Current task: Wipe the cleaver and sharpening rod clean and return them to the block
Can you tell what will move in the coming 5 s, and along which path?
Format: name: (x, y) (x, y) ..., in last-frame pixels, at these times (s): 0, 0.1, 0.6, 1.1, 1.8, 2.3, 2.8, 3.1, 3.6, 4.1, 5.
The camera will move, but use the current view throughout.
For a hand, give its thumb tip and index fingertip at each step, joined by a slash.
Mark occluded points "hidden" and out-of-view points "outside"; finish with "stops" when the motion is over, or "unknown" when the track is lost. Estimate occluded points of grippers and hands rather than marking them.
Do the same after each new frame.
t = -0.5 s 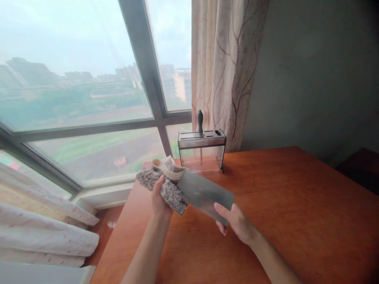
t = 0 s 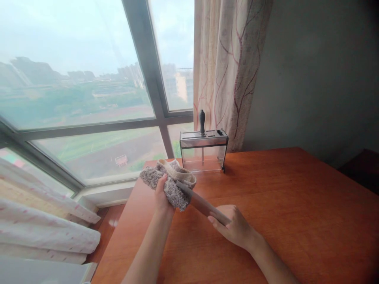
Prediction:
steel cleaver with dark handle: (200, 204) (202, 202) (207, 190) (207, 196) (211, 192) (212, 190) (211, 190) (213, 192) (213, 194) (211, 195) (214, 190)
fluffy gray cleaning cloth: (169, 184) (169, 183) (167, 185) (171, 186) (166, 182) (174, 184) (173, 184) (166, 183) (179, 187) (174, 186) (165, 185)
left hand: (168, 176)/(170, 170) (167, 176)/(169, 169) (169, 177)/(173, 169) (173, 178)/(176, 174) (167, 176)/(169, 171) (175, 177)/(178, 173) (173, 176)/(176, 172) (165, 176)/(168, 169) (180, 179)/(185, 173) (175, 177)/(179, 173) (153, 177)/(165, 167)
right hand: (211, 217)/(214, 227) (211, 215)/(213, 226) (223, 198)/(225, 221) (219, 208)/(214, 210) (229, 197)/(222, 202) (228, 197)/(219, 201) (228, 195)/(219, 192) (232, 196)/(224, 191) (225, 202)/(216, 213) (223, 204)/(214, 213) (235, 193)/(237, 202)

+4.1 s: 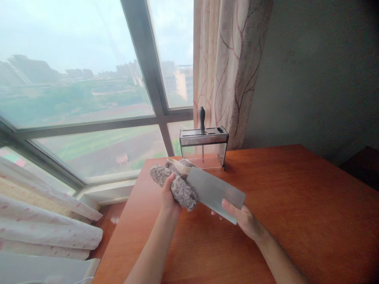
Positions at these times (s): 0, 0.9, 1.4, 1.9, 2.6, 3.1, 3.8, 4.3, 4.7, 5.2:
steel cleaver with dark handle: (212, 192) (215, 187) (218, 190) (218, 186) (214, 187) (209, 195) (218, 187) (210, 190) (216, 186) (217, 185)
fluffy gray cleaning cloth: (175, 183) (166, 183) (171, 187) (171, 181) (192, 188) (173, 181) (190, 188) (174, 182) (177, 181) (180, 183)
left hand: (176, 175)/(180, 171) (155, 174)/(166, 165) (159, 175)/(172, 169) (155, 172)/(171, 166) (191, 178)/(192, 174) (170, 174)/(171, 171) (184, 177)/(195, 173) (154, 176)/(171, 163) (157, 176)/(178, 164) (171, 174)/(182, 168)
right hand: (224, 201)/(215, 210) (236, 190)/(239, 199) (242, 191)/(242, 201) (240, 189)/(240, 200) (223, 203)/(218, 211) (219, 212)/(217, 217) (229, 196)/(222, 207) (231, 197)/(225, 208) (232, 196)/(226, 197) (233, 195)/(228, 199)

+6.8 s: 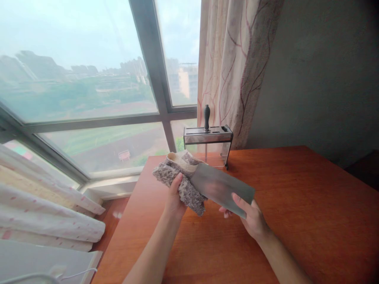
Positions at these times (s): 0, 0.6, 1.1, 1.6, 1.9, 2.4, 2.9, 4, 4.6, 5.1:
steel cleaver with dark handle: (218, 187) (215, 190) (217, 188) (217, 190) (217, 189) (217, 187) (217, 189) (223, 182) (216, 190) (208, 199)
fluffy gray cleaning cloth: (181, 181) (180, 180) (179, 180) (174, 177) (183, 181) (190, 186) (171, 176) (168, 173) (186, 178) (171, 176)
left hand: (183, 175)/(188, 170) (181, 171)/(184, 168) (175, 169)/(179, 165) (170, 169)/(173, 165) (180, 172)/(184, 168) (190, 175)/(191, 171) (165, 168)/(170, 165) (146, 170)/(158, 158) (182, 172)/(190, 168) (169, 169)/(170, 165)
right hand: (234, 195)/(226, 203) (226, 202)/(218, 202) (231, 200)/(225, 210) (231, 201)/(226, 207) (229, 200)/(224, 205) (229, 199)/(222, 205) (231, 200)/(226, 205) (245, 189)/(244, 198) (226, 205)/(221, 211) (219, 218)/(219, 223)

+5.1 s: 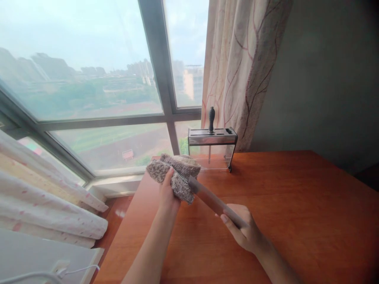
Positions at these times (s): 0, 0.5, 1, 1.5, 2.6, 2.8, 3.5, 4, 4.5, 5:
steel cleaver with dark handle: (212, 200) (216, 193) (217, 197) (222, 185) (226, 192) (221, 193) (220, 193) (230, 189) (231, 189) (227, 190)
fluffy gray cleaning cloth: (175, 176) (196, 184) (176, 176) (184, 178) (191, 176) (191, 176) (190, 175) (193, 176) (194, 177) (187, 173)
left hand: (174, 169)/(175, 165) (193, 175)/(198, 174) (173, 170)/(179, 166) (176, 175)/(184, 168) (195, 178)/(193, 174) (195, 179)/(194, 177) (194, 178)/(194, 175) (198, 182)/(196, 177) (198, 182)/(196, 175) (189, 177)/(190, 172)
right hand: (223, 221)/(222, 226) (223, 214)/(224, 222) (227, 210)/(223, 222) (244, 195)/(239, 206) (231, 207)/(226, 214) (227, 212)/(225, 220) (226, 209)/(223, 218) (239, 201)/(231, 211) (243, 199)/(235, 210) (237, 202)/(231, 213)

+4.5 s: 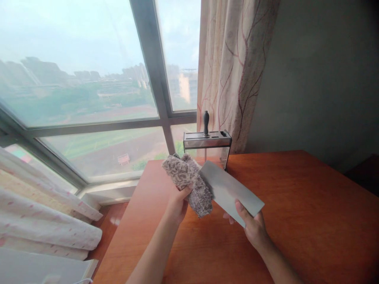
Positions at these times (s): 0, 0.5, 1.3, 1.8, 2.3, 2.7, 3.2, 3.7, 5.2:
steel cleaver with dark handle: (226, 192) (222, 193) (226, 190) (224, 192) (226, 191) (223, 191) (220, 191) stops
fluffy gray cleaning cloth: (189, 181) (182, 177) (181, 178) (180, 177) (180, 177) (172, 173) (174, 175) (154, 172) (169, 175)
left hand: (193, 186)/(191, 179) (184, 181)/(185, 176) (182, 182)/(184, 177) (185, 183)/(186, 180) (181, 180)/(183, 177) (176, 177)/(175, 173) (180, 180)/(179, 178) (162, 173)/(161, 163) (172, 179)/(174, 173)
right hand: (237, 201)/(230, 213) (231, 204)/(226, 216) (237, 202)/(232, 215) (234, 204)/(229, 214) (236, 205)/(233, 199) (234, 204)/(231, 201) (231, 205)/(227, 208) (235, 205)/(230, 199) (231, 203)/(226, 212)

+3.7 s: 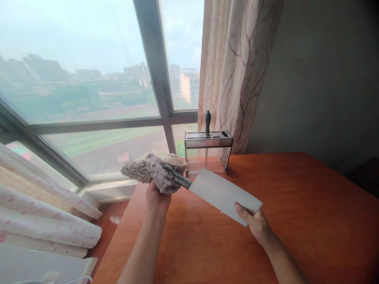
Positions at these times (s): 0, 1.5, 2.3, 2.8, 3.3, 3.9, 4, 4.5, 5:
steel cleaver with dark handle: (219, 193) (220, 190) (222, 189) (229, 185) (223, 188) (222, 191) (219, 194) (222, 197) (224, 198)
fluffy gray cleaning cloth: (155, 171) (170, 174) (172, 176) (191, 180) (180, 176) (170, 173) (162, 172) (181, 178) (192, 176)
left hand: (163, 172)/(163, 162) (173, 178)/(175, 172) (180, 179)/(177, 172) (199, 191)/(195, 183) (190, 184)/(185, 175) (178, 178)/(174, 171) (171, 176)/(167, 170) (181, 187)/(184, 178) (195, 190)/(196, 180)
right hand: (236, 205)/(231, 199) (232, 204)/(227, 212) (233, 203)/(229, 215) (238, 201)/(236, 217) (235, 203)/(231, 198) (237, 204)/(235, 197) (237, 206)/(236, 198) (240, 203)/(236, 197) (235, 205)/(233, 201)

